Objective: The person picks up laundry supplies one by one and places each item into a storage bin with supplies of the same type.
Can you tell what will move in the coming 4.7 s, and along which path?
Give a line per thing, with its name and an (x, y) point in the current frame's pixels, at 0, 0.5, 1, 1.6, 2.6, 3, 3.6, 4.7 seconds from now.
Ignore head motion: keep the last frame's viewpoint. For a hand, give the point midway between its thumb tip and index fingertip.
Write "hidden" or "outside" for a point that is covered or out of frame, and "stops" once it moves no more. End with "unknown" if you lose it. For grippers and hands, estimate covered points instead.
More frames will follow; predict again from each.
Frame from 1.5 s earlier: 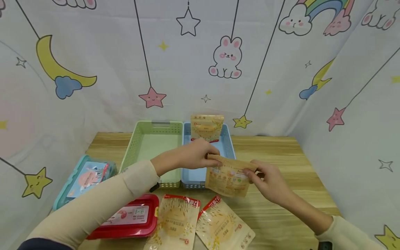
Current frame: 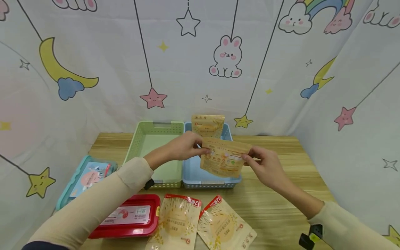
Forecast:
beige laundry supply pouch: (223, 158) (222, 155) (218, 153) (216, 148) (214, 139) (211, 135) (208, 135) (207, 136)
left hand: (204, 155) (204, 153) (202, 151) (201, 145) (200, 137) (199, 133) (196, 133) (195, 134)
right hand: (238, 157) (236, 153) (230, 150) (228, 144) (225, 131) (223, 129) (219, 129) (219, 133)

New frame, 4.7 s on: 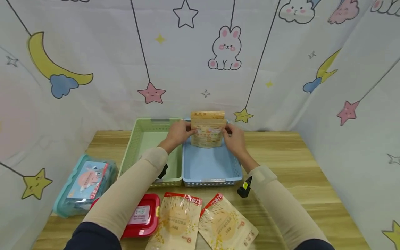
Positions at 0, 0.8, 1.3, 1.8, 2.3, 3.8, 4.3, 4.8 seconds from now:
left hand: (194, 130) (194, 130) (194, 131) (195, 131) (194, 130) (203, 119) (204, 123) (211, 127)
right hand: (219, 129) (219, 129) (218, 129) (219, 128) (221, 128) (223, 122) (221, 124) (221, 128)

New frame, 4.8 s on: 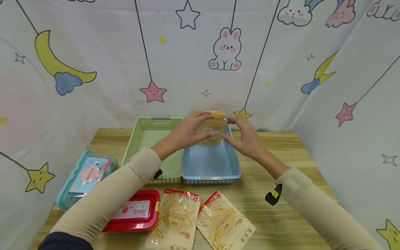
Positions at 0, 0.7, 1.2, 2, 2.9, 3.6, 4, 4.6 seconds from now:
left hand: (211, 126) (221, 140) (227, 153) (229, 167) (239, 190) (230, 203) (225, 206) (225, 206)
right hand: (220, 127) (221, 142) (227, 146) (233, 161) (238, 185) (237, 203) (236, 210) (240, 210)

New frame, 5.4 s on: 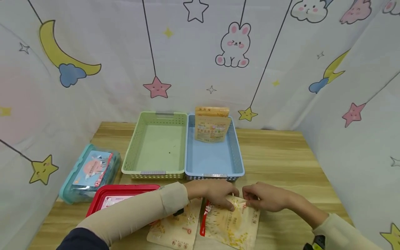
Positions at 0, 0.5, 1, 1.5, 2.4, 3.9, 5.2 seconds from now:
beige laundry supply pouch: (230, 222) (231, 221) (234, 216) (240, 206) (236, 180) (233, 149) (230, 136)
left hand: (232, 203) (232, 203) (232, 200) (235, 192) (231, 169) (221, 138) (216, 129)
right hand: (242, 202) (241, 200) (242, 193) (242, 182) (243, 169) (246, 153) (243, 140)

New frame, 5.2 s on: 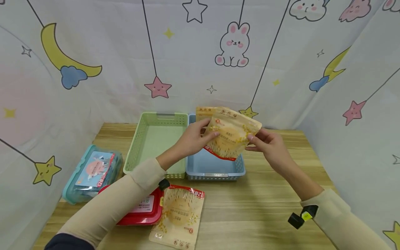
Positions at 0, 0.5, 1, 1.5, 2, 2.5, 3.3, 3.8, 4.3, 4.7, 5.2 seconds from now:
beige laundry supply pouch: (230, 135) (227, 131) (222, 130) (218, 129) (216, 129) (214, 133) (213, 135) stops
left hand: (216, 128) (211, 129) (208, 125) (203, 124) (202, 126) (201, 127) (200, 131) stops
right hand: (244, 139) (240, 132) (235, 126) (229, 124) (228, 124) (225, 127) (224, 132) stops

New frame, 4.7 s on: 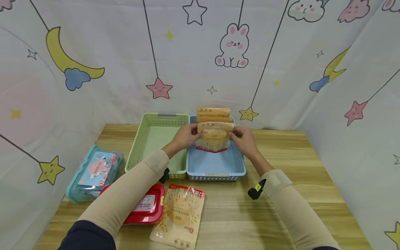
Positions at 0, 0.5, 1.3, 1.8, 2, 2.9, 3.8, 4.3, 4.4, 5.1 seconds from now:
left hand: (200, 131) (200, 132) (198, 130) (200, 129) (201, 128) (200, 121) (204, 121) (207, 121) (207, 122) (208, 133)
right hand: (224, 133) (224, 133) (224, 133) (225, 133) (225, 132) (230, 126) (233, 125) (230, 129) (230, 130) (226, 140)

